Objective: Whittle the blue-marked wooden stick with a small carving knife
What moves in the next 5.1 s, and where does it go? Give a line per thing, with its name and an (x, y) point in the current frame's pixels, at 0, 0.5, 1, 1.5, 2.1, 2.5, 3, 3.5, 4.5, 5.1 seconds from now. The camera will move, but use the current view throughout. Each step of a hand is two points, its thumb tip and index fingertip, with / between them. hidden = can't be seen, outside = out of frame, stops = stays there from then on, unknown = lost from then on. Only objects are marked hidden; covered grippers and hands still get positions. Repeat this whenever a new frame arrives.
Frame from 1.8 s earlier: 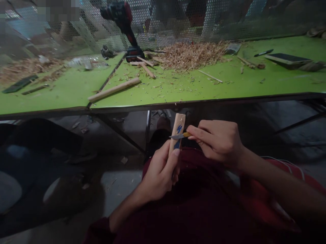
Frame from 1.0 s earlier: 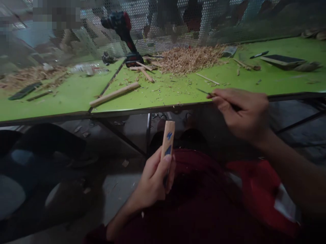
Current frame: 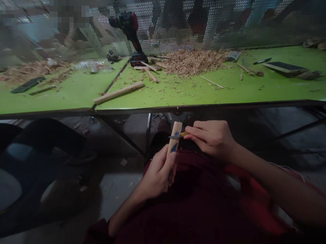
blue-marked wooden stick: (173, 150) (175, 151) (174, 148) (176, 156) (177, 152) (176, 155) (172, 153) (176, 177) (173, 160) (166, 156)
small yellow-handled carving knife: (185, 134) (193, 135) (187, 139) (218, 105) (189, 138) (191, 133) (188, 128) (230, 83) (196, 146) (205, 139)
left hand: (176, 151)/(177, 160) (180, 150)/(183, 157) (179, 151)/(181, 158) (182, 158)/(185, 166) (181, 153)/(182, 161) (180, 156)/(180, 166) (175, 156)/(177, 164) (182, 175)/(180, 182) (177, 150)/(182, 157) (166, 145)/(174, 153)
right hand: (185, 136)/(184, 132) (196, 138)/(189, 137) (188, 140)/(184, 137) (217, 111)/(210, 107) (190, 140)/(186, 136) (193, 135)/(189, 132) (190, 130)/(188, 126) (225, 95)/(220, 93) (195, 142)/(188, 148) (208, 130)/(200, 143)

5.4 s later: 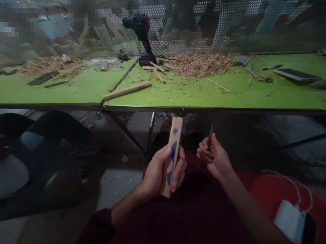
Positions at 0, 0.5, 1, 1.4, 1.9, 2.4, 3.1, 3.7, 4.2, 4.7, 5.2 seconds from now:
blue-marked wooden stick: (172, 157) (180, 154) (173, 145) (182, 154) (157, 130) (174, 143) (180, 141) (180, 138) (176, 132) (171, 131) (186, 134)
small yellow-handled carving knife: (209, 138) (209, 141) (209, 145) (196, 121) (197, 120) (209, 119) (208, 115) (189, 143) (189, 140) (185, 133) (223, 94)
left hand: (170, 146)/(183, 157) (175, 143)/(189, 159) (174, 131)/(177, 149) (185, 137)/(186, 148) (176, 136)/(174, 130) (176, 139)/(172, 131) (179, 151)/(176, 164) (181, 150)/(185, 159) (181, 148)/(185, 159) (173, 148)/(172, 162) (182, 152)/(181, 168)
right hand: (213, 133)/(207, 148) (211, 132)/(206, 148) (210, 136)/(199, 144) (190, 122)/(189, 124) (191, 121)/(188, 123) (197, 120)/(193, 126) (202, 120)/(201, 118) (193, 147)/(186, 140) (193, 142)/(188, 135) (187, 135)/(185, 130) (220, 95)/(213, 94)

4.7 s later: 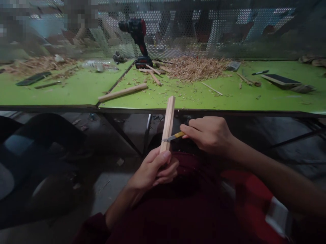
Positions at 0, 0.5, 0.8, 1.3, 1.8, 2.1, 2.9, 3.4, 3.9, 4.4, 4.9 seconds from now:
blue-marked wooden stick: (167, 132) (180, 135) (177, 131) (175, 128) (172, 129) (178, 129) (177, 133) (180, 135) (186, 137) (178, 134) (177, 133)
small yellow-handled carving knife: (180, 134) (215, 98) (185, 141) (183, 140) (216, 87) (189, 132) (188, 128) (203, 125) (194, 126) (187, 138) (187, 134)
left hand: (169, 149)/(167, 162) (177, 152)/(176, 168) (177, 145)/(180, 161) (176, 150)/(178, 159) (172, 145)/(171, 157) (177, 144)/(176, 154) (183, 154)/(179, 162) (177, 149)/(174, 160) (184, 145)/(189, 156) (183, 146)/(186, 148) (185, 147)/(187, 149)
right hand: (182, 136)/(180, 131) (212, 98)/(206, 97) (187, 145)/(183, 142) (185, 145)/(181, 138) (217, 85)/(210, 91) (188, 133)/(185, 133) (190, 126)/(187, 125) (200, 117)/(196, 127) (188, 129)/(188, 136) (189, 141)/(182, 135) (189, 136)/(185, 130)

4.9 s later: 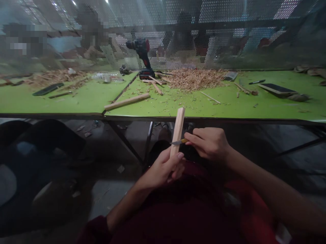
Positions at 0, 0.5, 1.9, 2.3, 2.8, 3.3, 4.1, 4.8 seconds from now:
blue-marked wooden stick: (176, 140) (172, 147) (177, 145) (178, 144) (176, 145) (176, 145) (182, 148) (177, 145)
small yellow-handled carving knife: (185, 140) (207, 91) (187, 143) (189, 142) (190, 131) (188, 143) (222, 112) (191, 138)
left hand: (184, 154)/(185, 156) (177, 158)/(172, 169) (180, 154)/(181, 164) (180, 157)/(177, 167) (184, 167)/(180, 173) (182, 158)/(178, 166) (188, 168)/(181, 174) (183, 163)/(177, 168)
right hand: (188, 142)/(184, 137) (203, 92)/(202, 93) (190, 147)/(184, 141) (191, 146)/(186, 140) (194, 126)/(192, 124) (190, 147)/(184, 141) (220, 113)/(213, 112) (189, 142)/(186, 138)

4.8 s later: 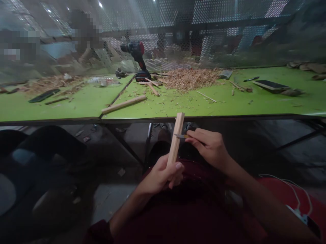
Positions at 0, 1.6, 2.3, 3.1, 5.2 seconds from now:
blue-marked wooden stick: (175, 145) (166, 130) (171, 119) (174, 122) (172, 121)
small yellow-handled carving knife: (188, 137) (177, 118) (178, 103) (187, 93) (179, 107)
left hand: (181, 162)/(176, 168) (179, 135)/(171, 140) (185, 124)/(177, 125) (185, 129)/(177, 128) (184, 127)/(175, 128)
right hand: (186, 141)/(183, 137) (177, 117)/(180, 122) (182, 99)/(181, 101) (187, 92)/(186, 96) (181, 102)/(181, 104)

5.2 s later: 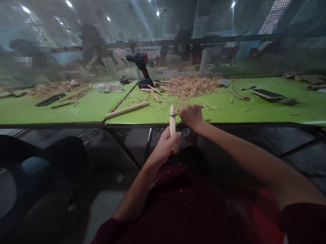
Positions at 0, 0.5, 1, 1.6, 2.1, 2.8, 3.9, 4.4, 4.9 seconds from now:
blue-marked wooden stick: (173, 127) (168, 124) (169, 129) (169, 130) (172, 133) (180, 140) (176, 137) (183, 145) (173, 133)
small yellow-handled carving knife: (179, 113) (179, 116) (183, 109) (187, 102) (185, 105) (190, 106) (185, 128) (192, 105) (180, 126)
left hand: (184, 133)/(175, 134) (175, 127)/(170, 134) (180, 130)/(172, 134) (178, 134)/(171, 138) (184, 139)/(175, 139) (189, 147)/(183, 146) (188, 140)/(180, 139) (188, 145)/(180, 145) (185, 139)/(178, 138)

